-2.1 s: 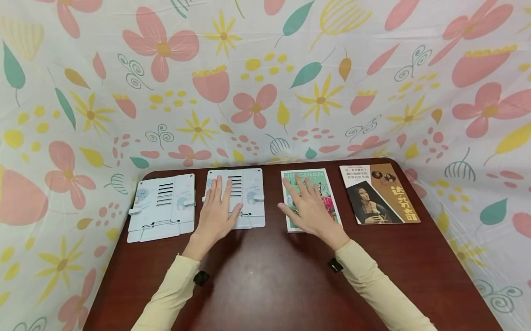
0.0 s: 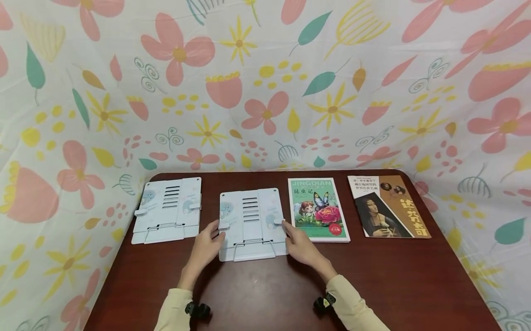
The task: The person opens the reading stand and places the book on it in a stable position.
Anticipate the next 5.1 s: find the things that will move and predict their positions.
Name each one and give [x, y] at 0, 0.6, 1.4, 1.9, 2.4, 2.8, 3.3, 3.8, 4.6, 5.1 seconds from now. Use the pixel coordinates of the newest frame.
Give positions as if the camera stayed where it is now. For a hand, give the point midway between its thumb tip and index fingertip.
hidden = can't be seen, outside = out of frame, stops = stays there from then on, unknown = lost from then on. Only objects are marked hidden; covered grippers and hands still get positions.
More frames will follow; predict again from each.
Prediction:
pale blue folding reading stand: [251, 222] [252, 222] [252, 223] [252, 223] [252, 219] [252, 217] [252, 223] [251, 234] [247, 238] [242, 239]
left hand: [230, 226] [230, 209] [230, 208] [231, 207] [230, 199] [226, 192] [220, 202] [216, 225] [210, 221] [208, 208]
right hand: [292, 228] [284, 254] [283, 255] [284, 247] [290, 207] [294, 190] [297, 196] [300, 218] [294, 232] [284, 241]

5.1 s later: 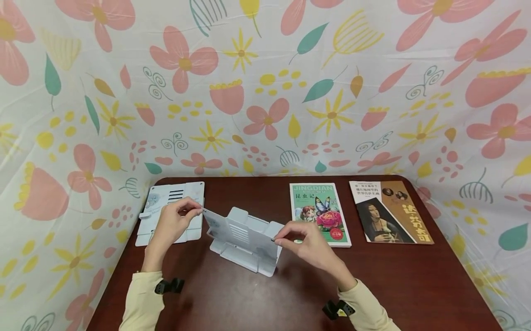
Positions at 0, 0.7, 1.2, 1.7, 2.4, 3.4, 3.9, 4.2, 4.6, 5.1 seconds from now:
pale blue folding reading stand: [242, 240] [246, 235] [245, 233] [247, 233] [242, 226] [242, 230] [247, 230] [255, 231] stops
left hand: [210, 210] [221, 194] [231, 190] [244, 183] [249, 188] [248, 187] [260, 187] [274, 189] [277, 190] [280, 192]
right hand: [283, 242] [279, 245] [274, 247] [265, 249] [247, 246] [282, 242] stops

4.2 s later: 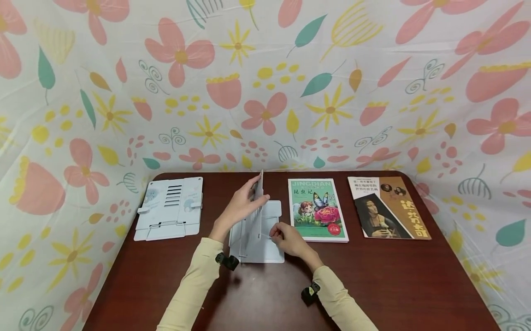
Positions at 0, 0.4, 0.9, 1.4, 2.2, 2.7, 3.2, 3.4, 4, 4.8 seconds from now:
pale blue folding reading stand: [252, 226] [253, 227] [255, 229] [256, 226] [253, 223] [249, 220] [247, 214] [246, 210] [243, 201] [242, 202]
left hand: [272, 185] [274, 186] [277, 188] [268, 181] [261, 182] [249, 183] [236, 185] [231, 187] [222, 192] [284, 223]
right hand: [281, 237] [281, 238] [282, 238] [274, 251] [264, 249] [272, 240] [281, 230] [282, 224] [287, 199] [337, 211]

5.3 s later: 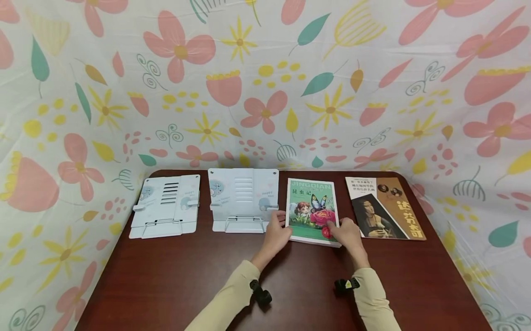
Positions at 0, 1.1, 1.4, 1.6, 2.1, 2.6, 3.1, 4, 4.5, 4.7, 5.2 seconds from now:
pale blue folding reading stand: [244, 199] [244, 199] [244, 199] [244, 199] [244, 199] [244, 199] [244, 199] [248, 200] [267, 195] [273, 194] [292, 192]
green illustrated book: [313, 211] [299, 186] [276, 167] [260, 161] [247, 172] [243, 184] [244, 190] [248, 189] [268, 184] [274, 183] [295, 180]
left hand: [296, 220] [273, 184] [248, 172] [235, 171] [227, 184] [225, 198] [222, 202] [225, 216] [244, 210] [251, 208] [268, 205]
right hand: [342, 226] [315, 208] [299, 188] [291, 181] [281, 188] [278, 198] [282, 202] [287, 215] [303, 213] [309, 212] [326, 210]

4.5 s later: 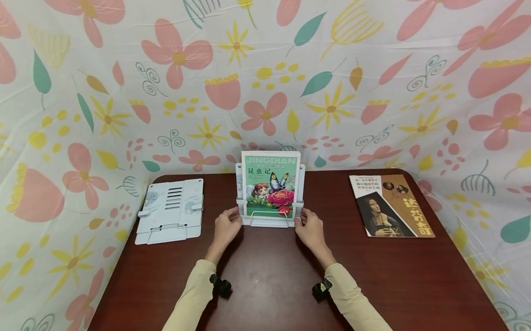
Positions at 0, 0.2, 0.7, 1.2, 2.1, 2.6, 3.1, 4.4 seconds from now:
pale blue folding reading stand: [270, 197] [276, 195] [295, 193] [315, 189] [322, 184] stops
pale blue folding reading stand: [172, 210] [172, 210] [172, 210] [172, 210] [172, 210] [172, 210] [171, 209] [206, 208]
green illustrated book: [270, 186] [277, 184] [298, 181] [319, 177] [326, 173] stops
left hand: [248, 212] [255, 211] [272, 207] [292, 205] [281, 212] [172, 213] [149, 225] [186, 225]
right hand: [307, 214] [313, 212] [331, 210] [346, 208] [320, 222] [229, 219] [206, 224] [241, 225]

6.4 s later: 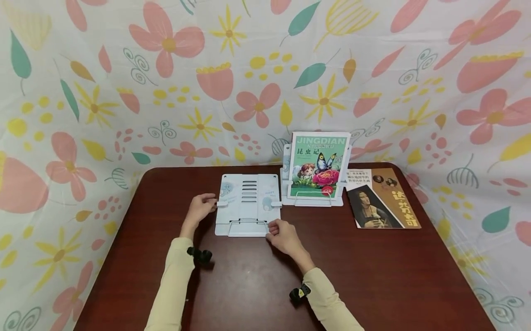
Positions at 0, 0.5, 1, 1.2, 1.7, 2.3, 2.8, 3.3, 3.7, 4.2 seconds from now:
left hand: [224, 198] [226, 198] [228, 199] [228, 198] [228, 199] [228, 198] [229, 195] [226, 189] [220, 182] [215, 184]
right hand: [277, 230] [275, 234] [275, 235] [275, 235] [275, 235] [276, 233] [289, 206] [286, 199] [287, 196] [289, 186]

